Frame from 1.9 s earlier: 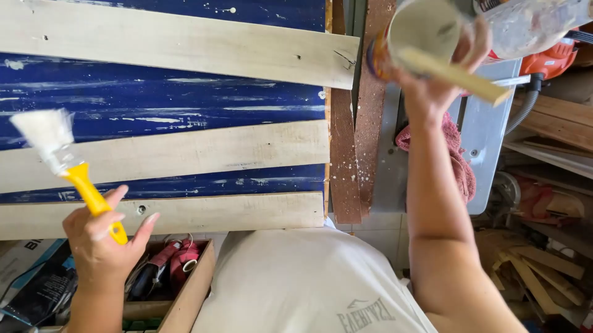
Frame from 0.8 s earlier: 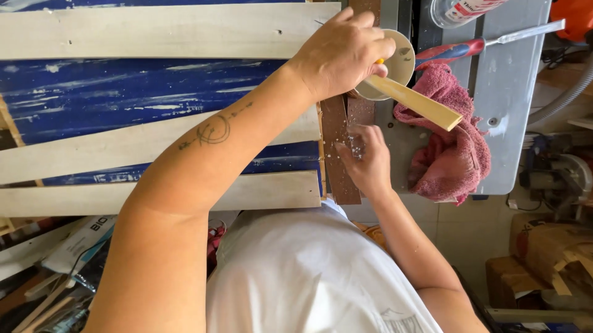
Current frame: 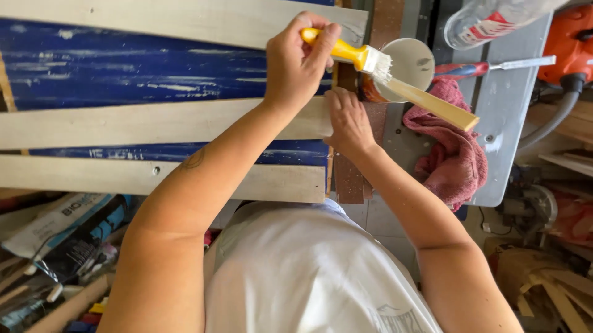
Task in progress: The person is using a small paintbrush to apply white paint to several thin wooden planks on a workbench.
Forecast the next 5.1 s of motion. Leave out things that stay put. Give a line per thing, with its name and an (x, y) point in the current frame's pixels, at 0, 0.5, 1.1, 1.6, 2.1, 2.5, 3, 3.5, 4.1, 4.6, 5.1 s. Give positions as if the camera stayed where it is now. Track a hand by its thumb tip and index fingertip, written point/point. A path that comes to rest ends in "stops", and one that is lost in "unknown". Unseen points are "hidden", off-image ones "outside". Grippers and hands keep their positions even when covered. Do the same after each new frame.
yellow-handled paintbrush: (354, 56) (322, 65) (256, 84) (188, 164) (247, 169) (253, 160) (286, 157) (301, 155) (182, 165) (111, 176) (75, 185)
thin white wooden plank: (162, 123) (129, 140) (135, 151) (122, 155) (121, 162) (131, 163) (137, 162) (137, 164) (125, 169) (93, 175) (84, 174)
left hand: (337, 31)/(334, 34) (308, 60)/(305, 53) (235, 81)/(238, 76) (160, 167)/(163, 171) (233, 172)/(234, 174) (234, 152)/(232, 156) (268, 145)/(267, 151) (291, 142)/(286, 148) (162, 159)/(160, 163) (117, 173)/(107, 177) (73, 187)/(70, 193)
right hand: (328, 139)/(328, 93) (321, 141)/(326, 112) (319, 137)/(328, 125) (316, 139)/(324, 129) stops

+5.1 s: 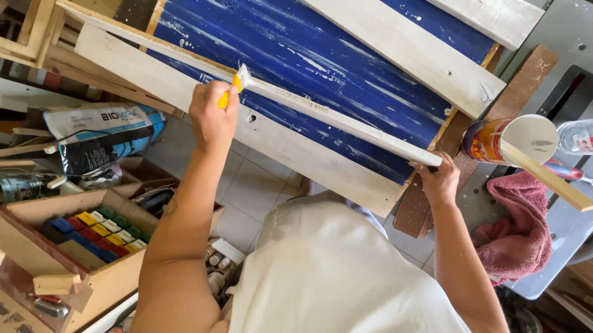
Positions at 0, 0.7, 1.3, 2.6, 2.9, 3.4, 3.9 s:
yellow-handled paintbrush: (235, 86) (294, 110) (236, 91) (215, 82) (308, 84) (567, 132) (556, 116)
thin white wooden plank: (241, 81) (246, 81) (249, 83) (243, 82) (244, 77) (295, 94) (296, 95)
left hand: (231, 86)/(229, 90) (293, 127)/(293, 128) (235, 101)/(235, 100) (211, 88)/(206, 83) (302, 75)/(297, 72) (566, 142)/(570, 131) (568, 102)/(552, 99)

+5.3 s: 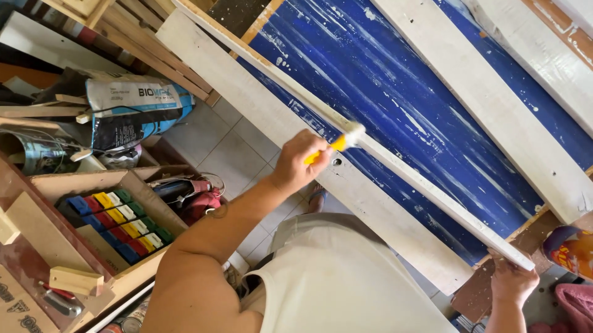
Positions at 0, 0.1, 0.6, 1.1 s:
yellow-handled paintbrush: (337, 144) (336, 142) (352, 154) (243, 67)
left hand: (331, 152)/(324, 151) (323, 140)/(318, 140) (341, 151)/(336, 149) (244, 74)/(240, 73)
right hand: (493, 249)/(509, 250) (495, 250)/(507, 251) (494, 250)/(505, 249) (510, 270)/(519, 273)

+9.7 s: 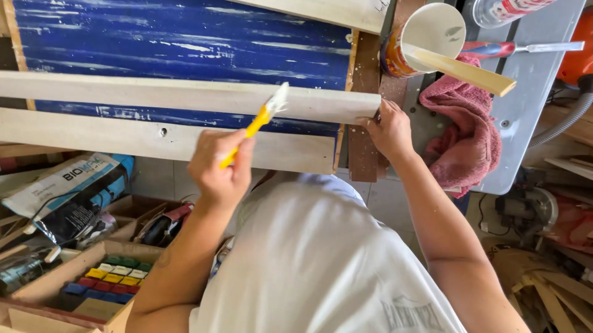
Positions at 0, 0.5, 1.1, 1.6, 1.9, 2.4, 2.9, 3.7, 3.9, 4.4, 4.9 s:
yellow-handled paintbrush: (257, 124) (251, 141) (329, 124) (285, 121) (341, 69) (437, 33) (367, 32) (297, 123) (238, 109) (270, 108) (372, 120)
thin white wooden plank: (185, 95) (190, 96) (191, 100) (181, 86) (182, 82) (200, 88) (196, 86) (181, 80) (186, 81) (168, 79) (178, 81)
left hand: (253, 140)/(248, 133) (245, 155)/(237, 148) (319, 131)/(318, 128) (277, 130)/(272, 127) (331, 75)/(326, 70) (437, 44)/(432, 37) (349, 15)/(344, 19) (287, 136)/(289, 138) (228, 118)/(226, 121) (277, 118)/(274, 115) (357, 129)/(358, 125)
right hand: (359, 121)/(375, 110) (360, 130)/(381, 94) (358, 145)/(379, 95) (365, 121)/(371, 101) (369, 121)/(372, 99) (378, 124)/(377, 97) (382, 120)/(375, 94) (367, 111)/(371, 94) (366, 111)/(371, 94) (367, 114)/(372, 95) (365, 107)/(372, 93)

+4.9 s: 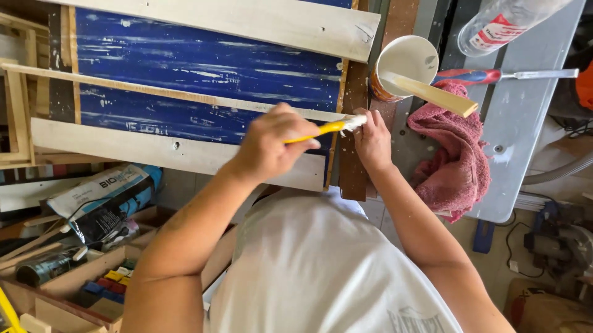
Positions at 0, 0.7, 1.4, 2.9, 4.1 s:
yellow-handled paintbrush: (326, 129) (333, 127) (282, 129) (160, 108) (181, 128)
thin white wooden plank: (181, 95) (176, 93) (148, 91) (171, 95) (174, 94)
left hand: (312, 136)/(314, 133) (324, 132)/(324, 128) (273, 134)/(269, 135) (130, 96)/(137, 111) (182, 138)/(173, 137)

